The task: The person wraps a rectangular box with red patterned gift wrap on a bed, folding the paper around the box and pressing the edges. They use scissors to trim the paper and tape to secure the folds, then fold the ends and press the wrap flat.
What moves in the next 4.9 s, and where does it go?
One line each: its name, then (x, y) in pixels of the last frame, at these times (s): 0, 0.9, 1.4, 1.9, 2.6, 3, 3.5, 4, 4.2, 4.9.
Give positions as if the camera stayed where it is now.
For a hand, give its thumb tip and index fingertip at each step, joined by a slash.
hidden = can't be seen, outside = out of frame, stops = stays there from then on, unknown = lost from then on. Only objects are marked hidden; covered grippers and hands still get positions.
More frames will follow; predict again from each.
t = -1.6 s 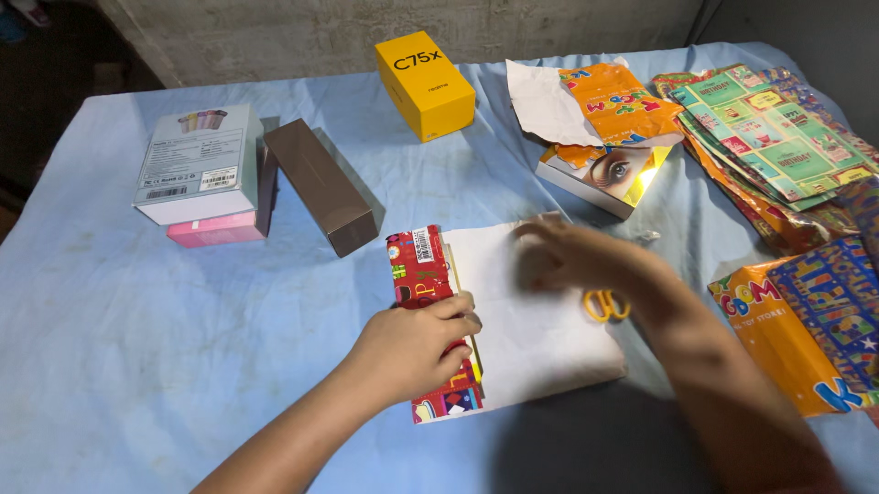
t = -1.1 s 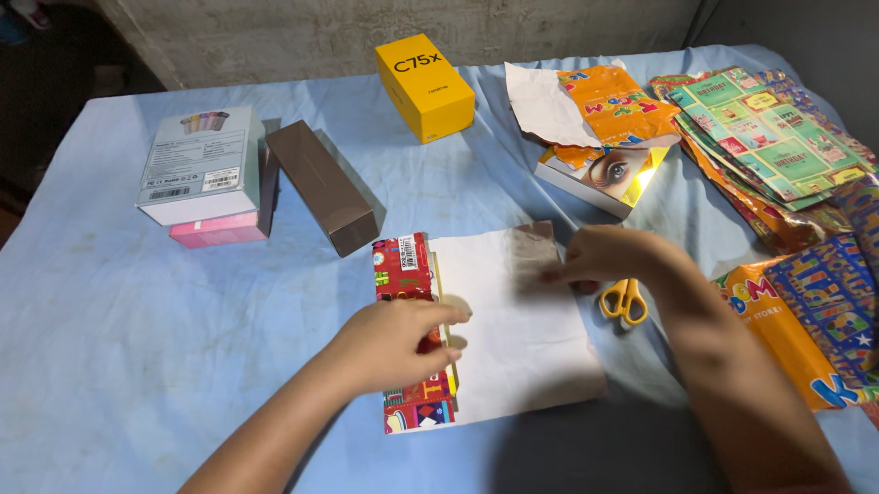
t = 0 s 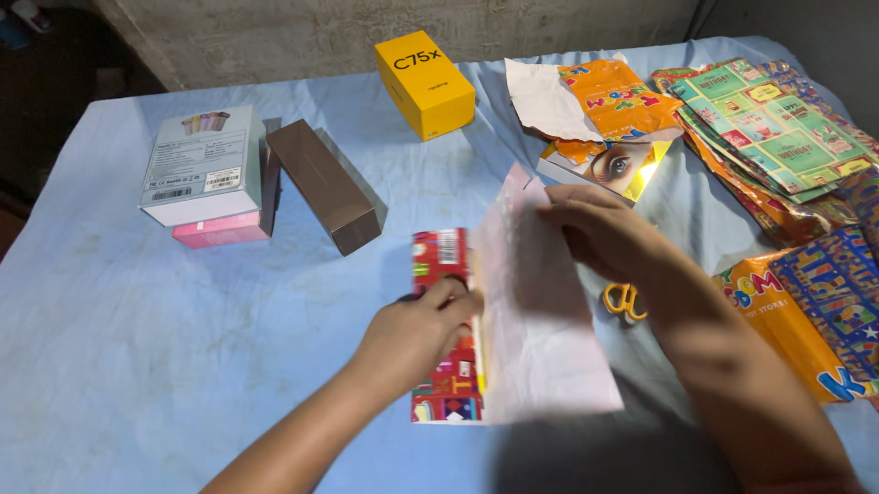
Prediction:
box in red patterned gift wrap: (481, 322) (470, 332) (470, 333) (457, 327) (404, 292) (437, 270) (470, 315) (483, 279) (486, 271) (474, 274)
small whitish roll of clear tape: hidden hidden (392, 356) (374, 360) (322, 341) hidden hidden hidden hidden hidden
left hand: (455, 331)/(470, 311) (438, 317)/(442, 280) (425, 267)/(441, 296) (423, 295)/(440, 297) (373, 257)/(390, 262) (405, 327)/(402, 314) (470, 379)/(467, 377) (452, 357)/(453, 338) (450, 353)/(455, 335) (465, 354)/(467, 332)
right hand: (548, 208)/(537, 219) (457, 247)/(442, 248) (450, 265)/(442, 272) (455, 274)/(452, 267) (456, 310)/(453, 277) (435, 300)/(440, 279) (496, 263)/(465, 255) (511, 293)/(463, 255) (510, 285)/(473, 242) (490, 290)/(465, 255)

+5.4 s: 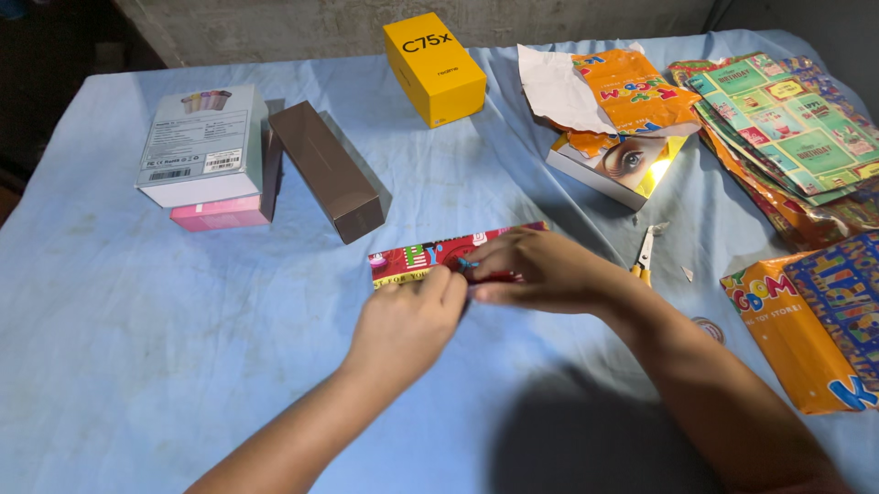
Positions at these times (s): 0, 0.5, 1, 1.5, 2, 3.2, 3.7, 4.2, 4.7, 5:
box in red patterned gift wrap: (460, 261) (449, 274) (447, 278) (461, 268) (465, 279) (473, 316) (471, 306) (468, 297) stops
small whitish roll of clear tape: hidden hidden (320, 327) hidden hidden hidden hidden (390, 360) (401, 364) (415, 367)
left hand: (447, 298)/(440, 300) (407, 315)/(404, 282) (384, 288)/(379, 292) (382, 250)/(374, 229) (445, 308)/(435, 273) (464, 340)/(456, 291) (467, 311)/(455, 279) (431, 266)/(450, 269) (416, 249)/(453, 268) (419, 253)/(448, 273)
right hand: (485, 302)/(475, 283) (485, 292)/(471, 265) (491, 290)/(480, 270) (483, 289)/(504, 266) (479, 280)/(495, 258) (477, 276)/(472, 241) (475, 306)/(486, 278) (436, 328)/(438, 319) (425, 333)/(421, 324) (430, 332)/(427, 325)

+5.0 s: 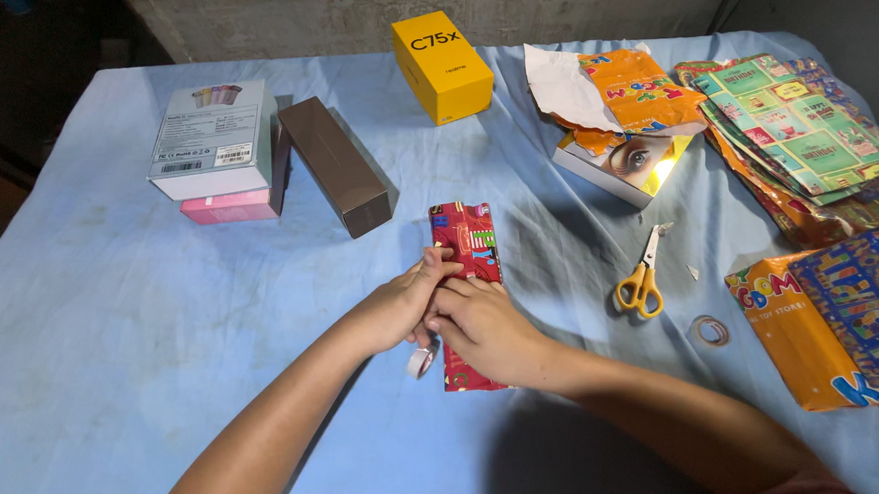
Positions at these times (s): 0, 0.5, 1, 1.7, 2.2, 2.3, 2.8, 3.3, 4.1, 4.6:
yellow-handled scissors: (641, 280) (641, 280) (641, 280) (641, 280) (641, 280) (641, 280) (639, 289) (555, 272) (576, 235) (555, 292)
small whitish roll of clear tape: (422, 361) (465, 341) (496, 314) (476, 306) (478, 305) (474, 290) (453, 298) (461, 303) (464, 312) (470, 324)
left hand: (428, 249)/(455, 270) (449, 266)/(457, 274) (480, 305)/(482, 279) (475, 294)/(475, 293) (468, 294)/(464, 291) (469, 310)/(470, 306) (448, 281)/(446, 260) (449, 285)/(439, 255) (454, 293)/(448, 264) (462, 311)/(462, 267)
right hand: (437, 327)/(434, 320) (466, 319)/(467, 329) (509, 305)/(512, 298) (512, 286)/(486, 265) (482, 296)/(476, 282) (476, 296)/(472, 283) (593, 274)/(596, 255) (581, 297)/(577, 269) (594, 255)/(574, 229) (579, 311)/(548, 284)

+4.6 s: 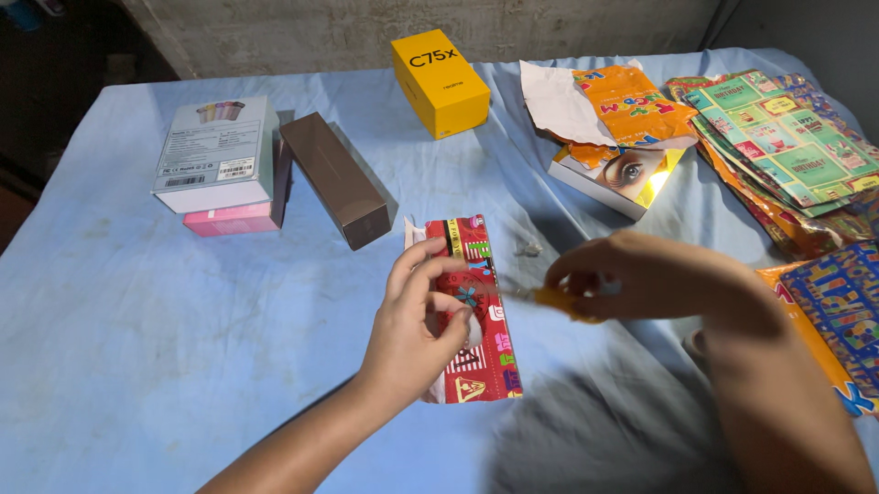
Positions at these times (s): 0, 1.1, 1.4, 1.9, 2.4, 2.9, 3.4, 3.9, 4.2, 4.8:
box in red patterned gift wrap: (468, 309) (460, 314) (462, 311) (479, 308) (486, 305) (477, 304) stops
yellow-handled scissors: (552, 298) (598, 263) stops
left hand: (461, 316)/(461, 273) (409, 297)/(385, 217) (400, 298)/(383, 226) (435, 284)/(426, 228) (473, 338)/(459, 240) (476, 349)/(459, 238) (477, 353)/(448, 228) stops
right hand: (576, 316)/(545, 290) (447, 365)/(435, 343) (453, 365)/(445, 339) (467, 355)/(452, 258) (498, 278)/(510, 235) (479, 310)/(487, 263) (485, 297)/(482, 285) (492, 306)/(482, 292) (485, 298)/(473, 282) (483, 285)/(467, 271)

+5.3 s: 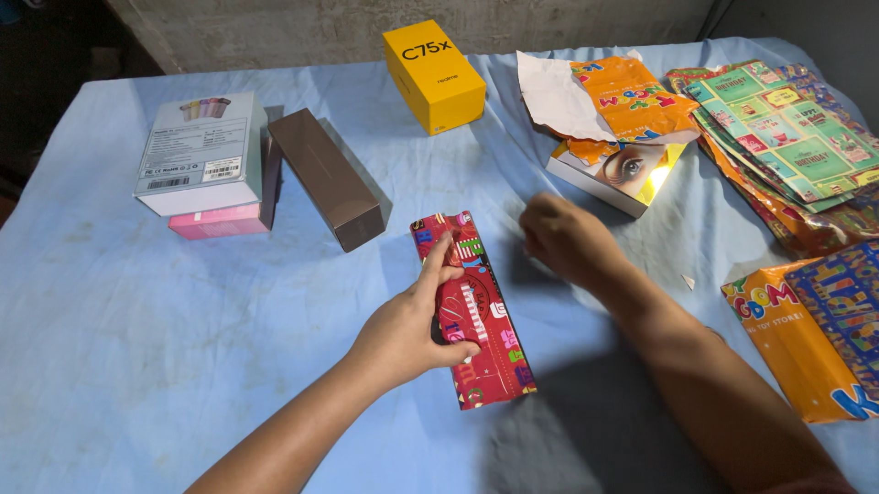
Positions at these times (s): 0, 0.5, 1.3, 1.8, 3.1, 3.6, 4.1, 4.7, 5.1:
left hand: (471, 356)/(441, 230) (474, 354)/(444, 231) (472, 353)/(442, 231) (471, 352)/(441, 232) (471, 361)/(451, 246) (473, 361)/(450, 243) (469, 362)/(449, 248) (478, 364)/(458, 242) (467, 348)/(446, 234)
right hand: (524, 244)/(527, 233) (552, 232)/(544, 229) (527, 223)/(538, 211) (542, 221)/(552, 209) (498, 252)/(492, 254) (467, 255)/(493, 267) (469, 264)/(511, 273) (470, 258)/(504, 244) (474, 227)/(491, 234)

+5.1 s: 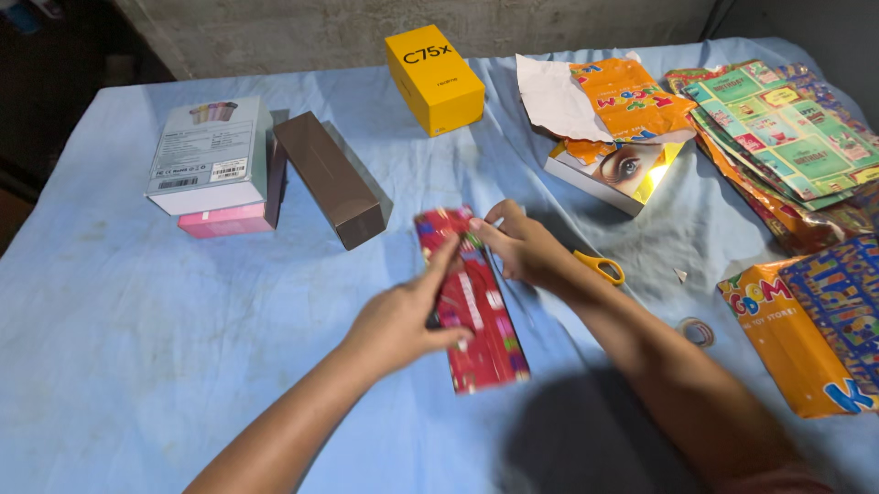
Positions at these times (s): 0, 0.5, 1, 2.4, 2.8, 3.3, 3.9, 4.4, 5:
box in red patterned gift wrap: (470, 299) (452, 267) stops
yellow-handled scissors: (588, 263) (588, 263) (588, 263) (588, 263) (588, 263) (570, 260) (559, 264) (559, 263) (541, 310)
small whitish roll of clear tape: hidden (425, 325) (437, 322) (441, 302) (424, 288) (418, 302) (429, 311) (437, 319) (444, 331)
left hand: (467, 341)/(447, 231) (394, 286)/(406, 222) (393, 295)/(418, 232) (442, 291)/(433, 289) (378, 263)/(382, 255) (425, 280)/(409, 234) (437, 292)/(422, 244) (446, 302)/(435, 254) (453, 318)/(457, 269)
right hand: (475, 225)/(491, 232) (449, 291)/(442, 281) (441, 304)/(444, 296) (458, 313)/(445, 276) (437, 289)/(446, 315) (588, 264)/(577, 249) (590, 281)/(580, 265) (565, 279)/(551, 260) (555, 331)/(524, 306)

